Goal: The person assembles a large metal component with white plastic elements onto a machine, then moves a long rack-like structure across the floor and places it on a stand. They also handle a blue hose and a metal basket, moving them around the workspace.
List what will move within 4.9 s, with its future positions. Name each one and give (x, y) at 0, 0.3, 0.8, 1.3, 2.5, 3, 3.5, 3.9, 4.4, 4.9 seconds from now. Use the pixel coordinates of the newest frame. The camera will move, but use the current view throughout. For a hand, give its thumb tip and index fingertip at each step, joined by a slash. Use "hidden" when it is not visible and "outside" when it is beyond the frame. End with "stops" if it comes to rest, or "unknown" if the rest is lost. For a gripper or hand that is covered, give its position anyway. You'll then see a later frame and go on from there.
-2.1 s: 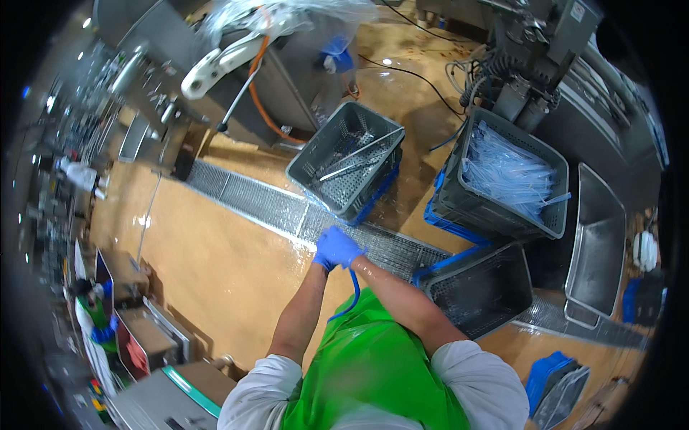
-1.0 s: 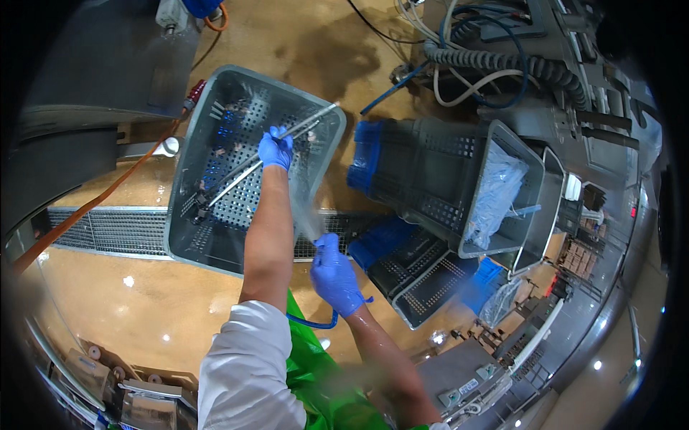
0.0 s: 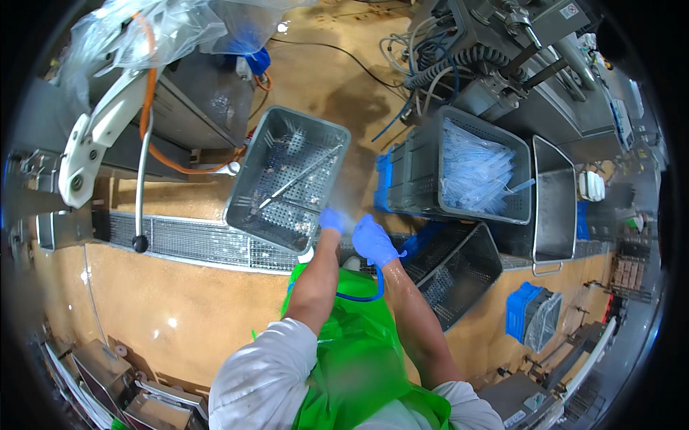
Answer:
blue water hose: (368, 299) (353, 300) (333, 309) (332, 311) (317, 324) (316, 290) (341, 263) (357, 256) (387, 291) (283, 360)
metal tube with collar: (293, 206) (294, 215) (296, 215) (295, 215) (286, 215) (284, 197) (296, 183) (275, 224) (280, 251) (245, 279)
left hand: (327, 207)/(329, 208) (319, 222)/(322, 225) (335, 237)/(328, 234) (326, 229)/(331, 232) (301, 233)/(307, 236) (306, 233)/(302, 232) (305, 206)/(305, 215) (276, 281)/(272, 287) (295, 272)/(286, 277) (263, 288)/(259, 281)
right hand: (360, 229)/(366, 228) (343, 249)/(347, 246) (330, 254)/(334, 257) (322, 254)/(327, 258) (305, 259)/(304, 257) (312, 260)/(312, 253) (331, 216)/(338, 207) (326, 207)/(327, 194) (346, 234)/(344, 223) (282, 330)/(276, 318)

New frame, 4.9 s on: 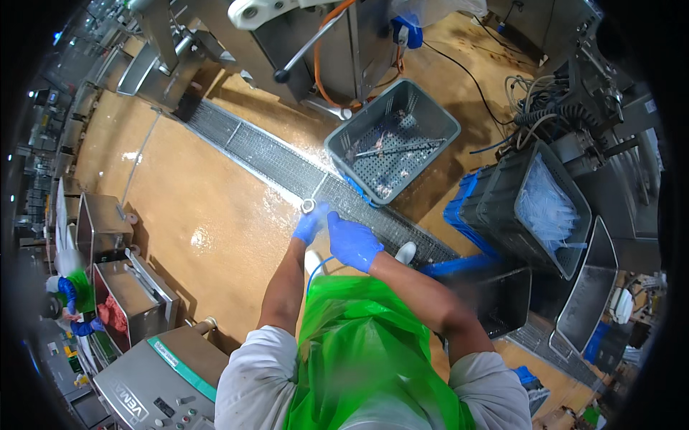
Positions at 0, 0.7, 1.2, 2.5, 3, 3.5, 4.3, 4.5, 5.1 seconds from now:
blue water hose: (317, 269) (331, 302) (345, 335) (347, 316) (393, 330) hidden hidden hidden hidden
metal tube with collar: (317, 191) (297, 206) (301, 225) (300, 219) (325, 200) (336, 200) (369, 223) (341, 218) (344, 221)
left hand: (327, 209)/(326, 204) (293, 208)/(297, 206) (304, 215)/(308, 215) (307, 211)/(312, 212) (330, 193)/(336, 197) (343, 191)/(347, 198) (354, 201)/(355, 209) stops
right hand: (337, 237)/(337, 223) (285, 267)/(291, 258) (296, 280)/(304, 272) (294, 254)/(303, 247) (346, 250)/(354, 238) (359, 238)/(364, 226) (372, 246)/(375, 228) (378, 248)/(380, 235) (381, 249)/(386, 233)

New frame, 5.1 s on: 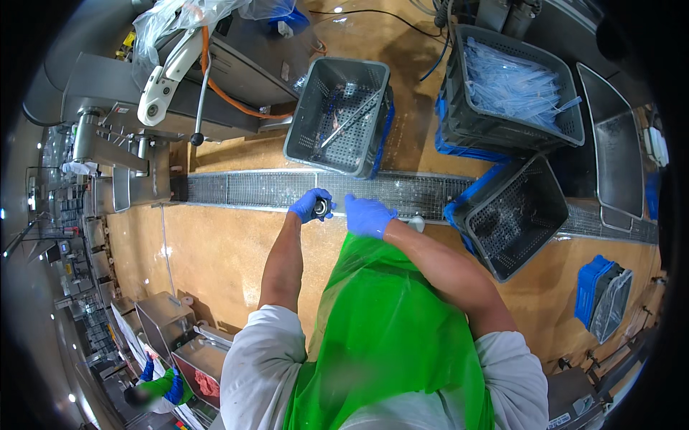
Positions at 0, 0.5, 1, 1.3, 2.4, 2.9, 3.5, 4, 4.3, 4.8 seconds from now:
metal tube with collar: (326, 210) (325, 207) (331, 208) (320, 202) (324, 208) (312, 201) (317, 200) (329, 203) (332, 195) (343, 148)
left hand: (327, 192)/(331, 199) (326, 190)/(331, 195) (321, 189)/(323, 194) (326, 190)/(329, 196) (315, 186)/(323, 193) (313, 188)/(318, 191) (311, 184)/(317, 189) (308, 181)/(317, 186) (264, 167)/(289, 159) (314, 93)/(321, 104)
right hand: (354, 218)/(355, 202) (343, 214)/(343, 202) (357, 205)/(358, 192) (333, 218)/(338, 204) (338, 206)/(342, 197) (325, 218)/(326, 200) (333, 210)/(337, 200) (353, 200)/(356, 188) (388, 190)/(395, 179) (407, 167)/(416, 163)

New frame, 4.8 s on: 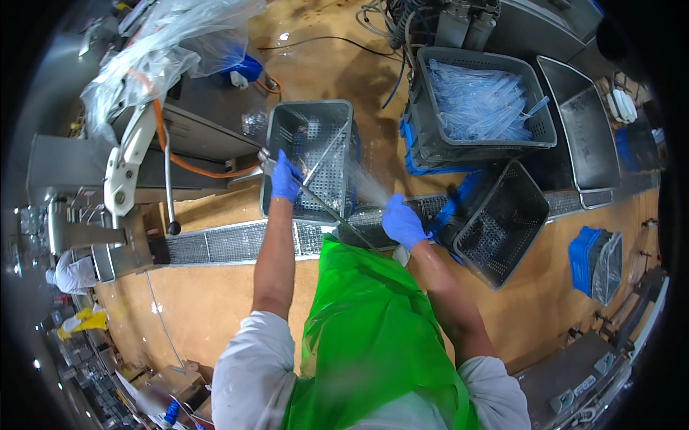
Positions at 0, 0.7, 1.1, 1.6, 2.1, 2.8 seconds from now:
blue water hose: hidden (368, 273) (402, 250) (409, 279) (438, 296) (392, 246)
metal tube with collar: (321, 202) (316, 172) stops
metal tube with collar: (325, 155) (329, 158) (330, 169) (310, 184) (328, 191) (348, 197)
left hand: (282, 150)/(291, 161) (334, 144)/(340, 145) (344, 160)/(338, 163) (333, 219)/(333, 216) (352, 206)/(356, 209) (390, 202)/(388, 202)
right hand: (390, 213)/(397, 206) (371, 231)/(374, 225) (353, 253)/(357, 237) (355, 239)/(360, 231) (373, 270)/(378, 261) (393, 224)/(397, 227)

